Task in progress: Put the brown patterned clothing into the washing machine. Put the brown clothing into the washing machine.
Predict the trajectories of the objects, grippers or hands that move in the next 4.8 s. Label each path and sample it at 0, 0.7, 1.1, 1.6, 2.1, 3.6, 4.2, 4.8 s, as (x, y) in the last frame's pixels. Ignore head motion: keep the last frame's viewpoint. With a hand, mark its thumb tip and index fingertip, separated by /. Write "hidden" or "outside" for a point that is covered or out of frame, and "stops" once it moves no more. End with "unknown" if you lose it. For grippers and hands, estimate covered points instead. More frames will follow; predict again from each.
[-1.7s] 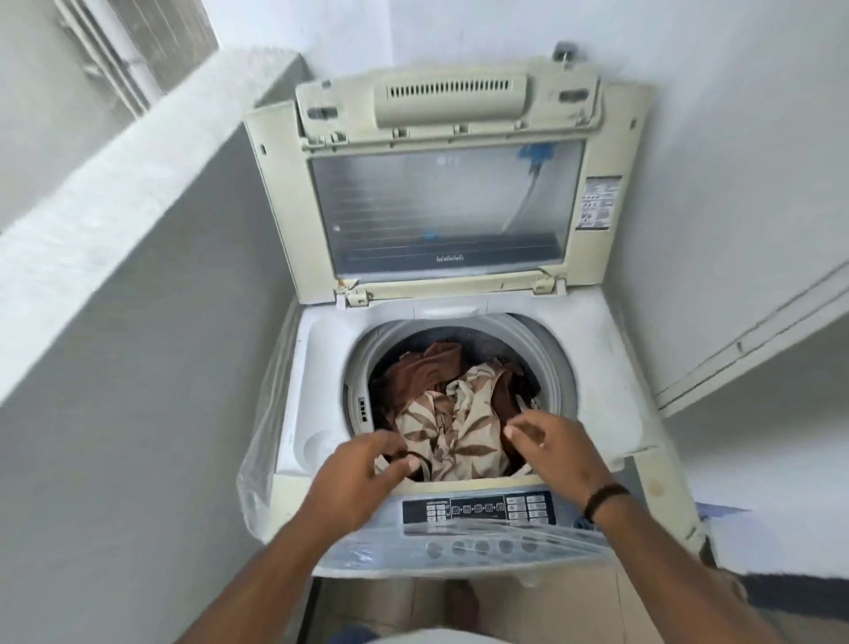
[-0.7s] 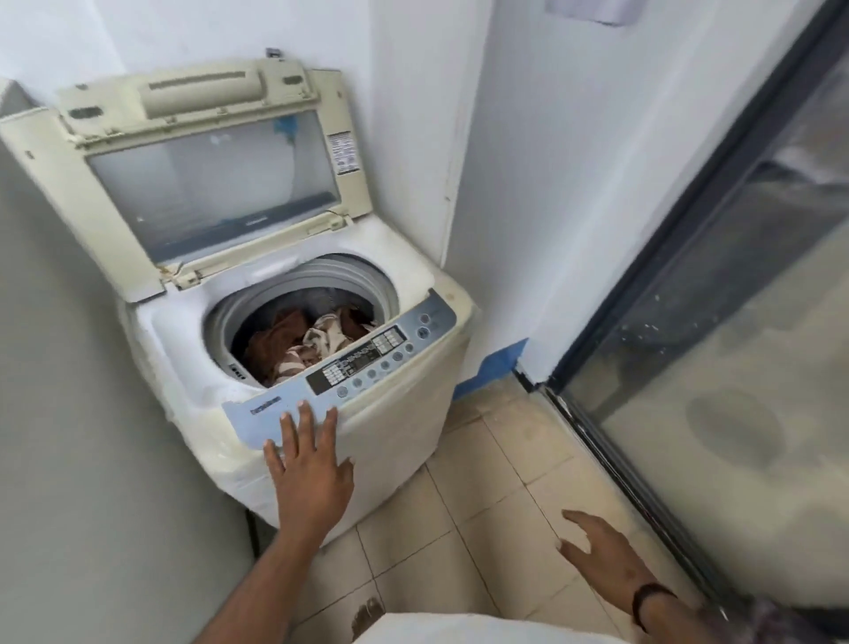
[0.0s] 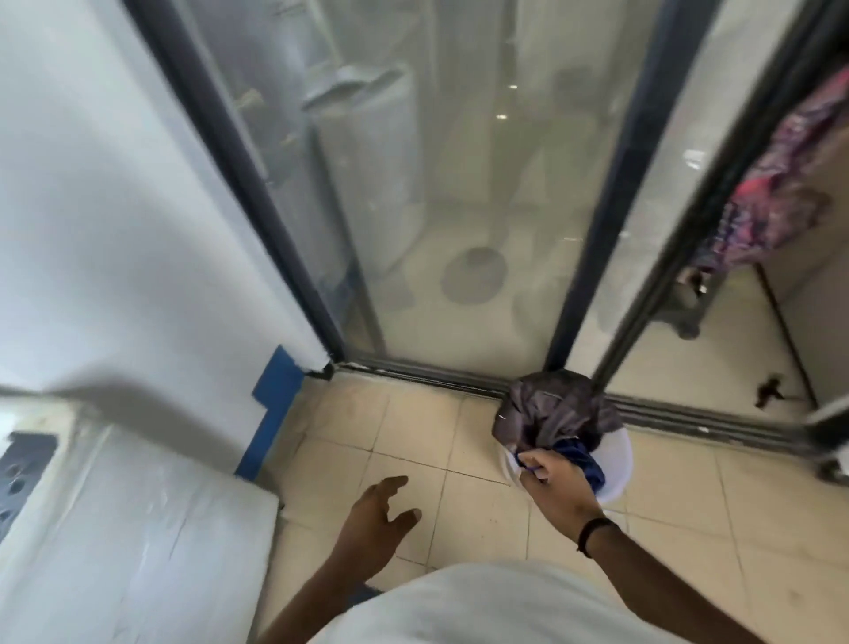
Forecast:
dark brown eyelet curtain: (550, 405) (550, 405) (550, 405) (559, 397) (573, 417) (594, 475) (589, 466) (584, 448)
left hand: (419, 512)/(407, 477) (560, 416)/(558, 407) (534, 442)/(525, 440) (567, 424)/(553, 423) (603, 541)/(590, 535) (567, 471)/(573, 472) (567, 454)/(555, 459) (558, 415)/(555, 442)
right hand: (522, 474)/(519, 467) (640, 463)/(641, 457) (585, 466)/(584, 467) (592, 497)/(592, 501) (582, 436)/(593, 443) (568, 469)/(570, 469) (572, 420)/(570, 428) (555, 431)/(575, 434)

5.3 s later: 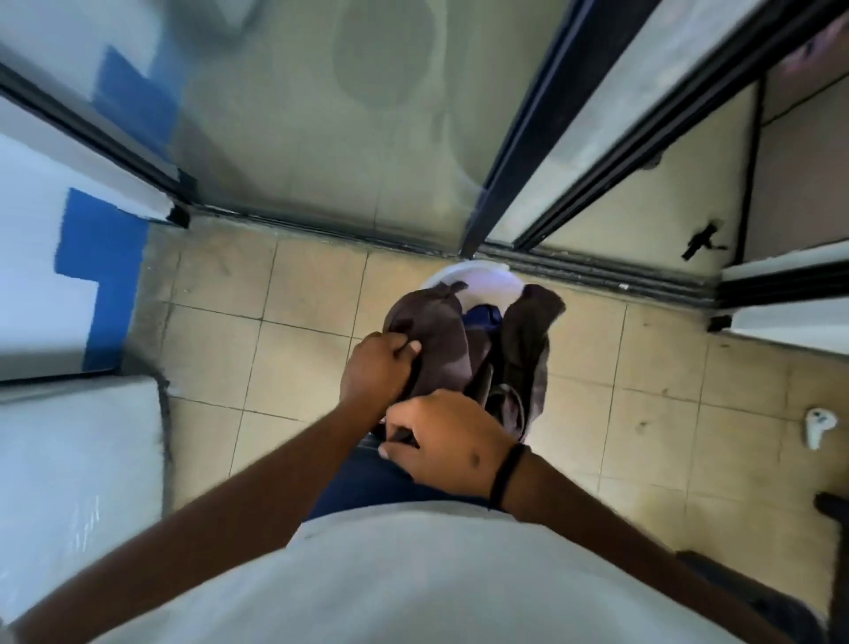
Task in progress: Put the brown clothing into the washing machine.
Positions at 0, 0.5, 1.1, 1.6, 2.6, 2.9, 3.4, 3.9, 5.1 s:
dark brown eyelet curtain: (458, 352) (512, 464) (453, 635) outside outside outside outside outside outside
left hand: (413, 346)/(402, 368) (476, 432)/(475, 418) (255, 598)/(214, 590) outside outside outside outside outside unknown
right hand: (378, 443)/(396, 449) (520, 422)/(490, 376) (338, 556)/(405, 570) outside outside outside outside outside outside

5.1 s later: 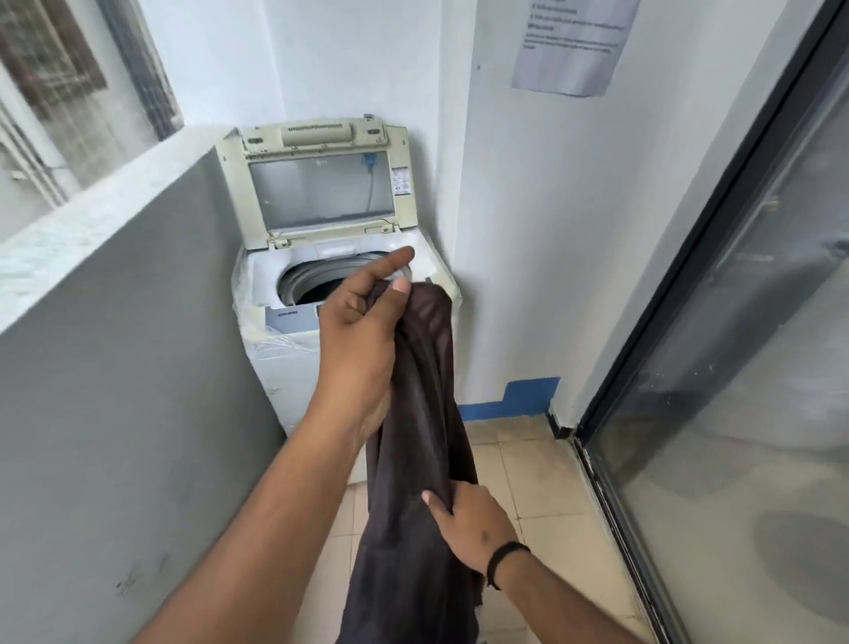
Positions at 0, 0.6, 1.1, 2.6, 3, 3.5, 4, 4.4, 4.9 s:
dark brown eyelet curtain: (414, 458) (474, 401) (477, 338) (346, 307) (341, 279) (328, 298) (350, 302) (347, 289) (331, 283)
left hand: (406, 287)/(411, 258) (450, 357)/(421, 335) (472, 210)/(467, 200) (342, 330)/(329, 300) (317, 306)/(325, 309) (279, 259)/(287, 243) (326, 263)/(321, 270) (318, 299)/(300, 301) (313, 221)/(303, 222)
right hand: (423, 491)/(431, 494) (454, 240)/(393, 215) (455, 381)/(479, 324) (379, 316)/(373, 291) (357, 234)/(365, 238) (354, 300)/(347, 279) (373, 263)/(375, 265) (338, 214)/(343, 212) (339, 280)/(346, 271)

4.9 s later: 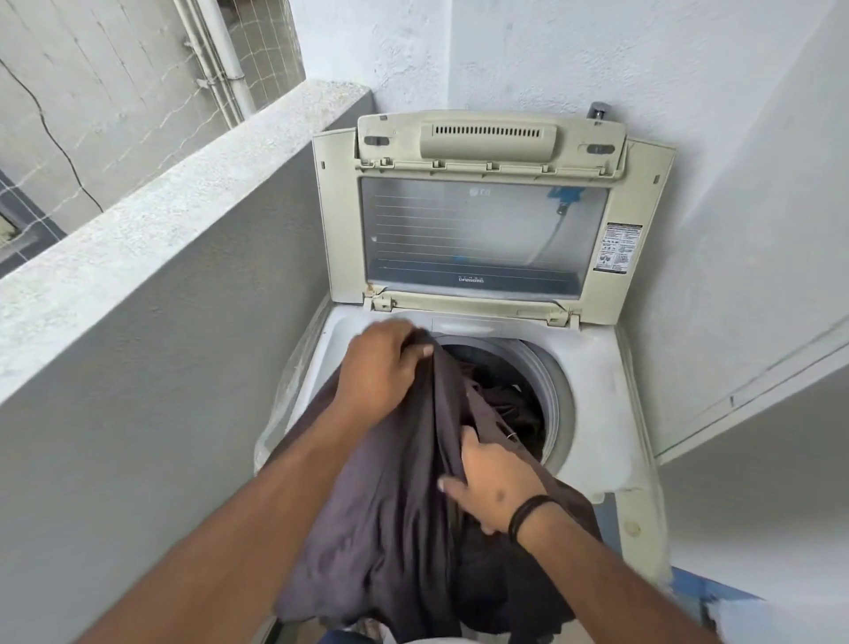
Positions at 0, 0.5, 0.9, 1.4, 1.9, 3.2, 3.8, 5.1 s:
dark brown eyelet curtain: (418, 498) (426, 470) (438, 476) (484, 445) (464, 472) (483, 381) (453, 403) (451, 416)
left hand: (425, 345)/(402, 358) (407, 453)/(377, 390) (394, 443)/(386, 445) (477, 377)/(436, 311) (413, 409)/(410, 408) (448, 405)/(439, 353) (455, 439)/(452, 435) (457, 424)/(451, 398)
right hand: (437, 476)/(460, 435) (461, 384)/(478, 354) (505, 521)/(530, 480) (551, 321)/(565, 336) (490, 470)/(501, 411) (460, 414)/(458, 412) (458, 437)/(462, 429) (464, 422)/(488, 395)

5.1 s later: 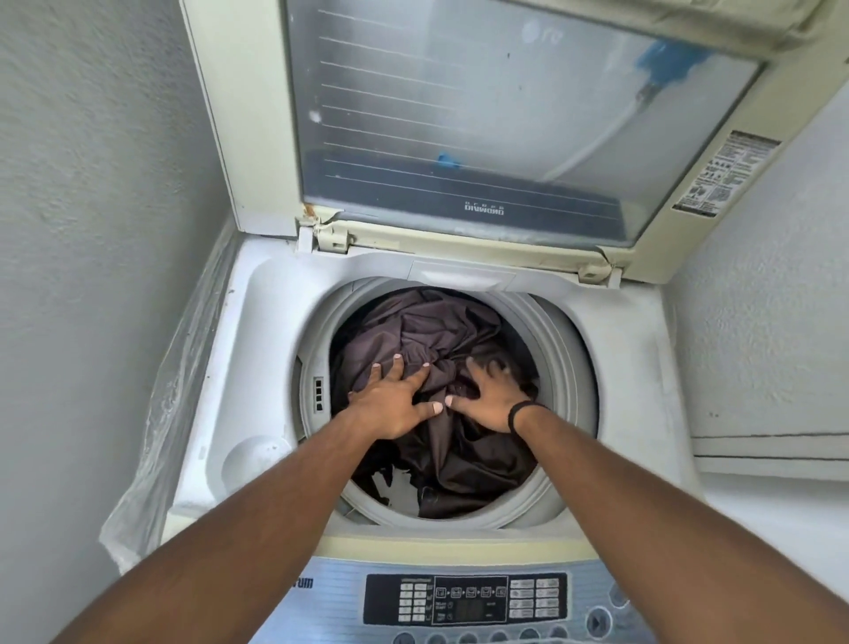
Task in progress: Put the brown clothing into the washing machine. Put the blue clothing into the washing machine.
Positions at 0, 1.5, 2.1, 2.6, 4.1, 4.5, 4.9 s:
dark brown eyelet curtain: (431, 392) (483, 420) stops
left hand: (442, 406)/(427, 363) outside outside outside outside outside outside
right hand: (448, 398)/(474, 356) outside outside outside outside outside outside

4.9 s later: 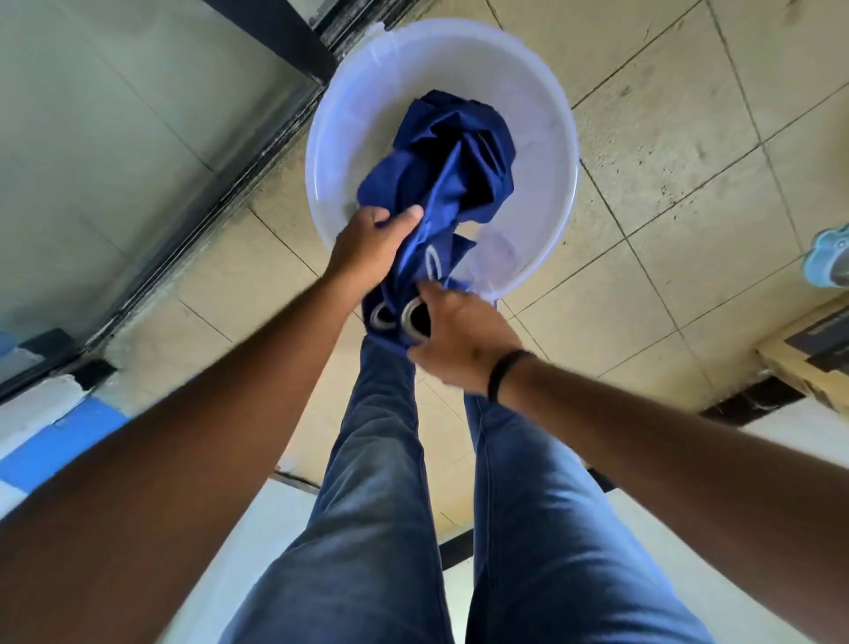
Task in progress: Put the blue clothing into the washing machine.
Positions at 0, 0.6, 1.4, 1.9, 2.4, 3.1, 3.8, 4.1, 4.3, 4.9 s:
blue eyelet curtain: (431, 199) (454, 266) (428, 309) (431, 330) outside hidden hidden hidden hidden hidden
left hand: (419, 206)/(395, 233) (538, 413)/(492, 427) (442, 274)/(428, 278) (399, 347)/(405, 335) outside/(115, 640) unknown
right hand: (420, 346)/(422, 314) (442, 230)/(506, 175) (431, 281)/(442, 293) (412, 264)/(423, 279) (482, 525)/(389, 409) outside unknown

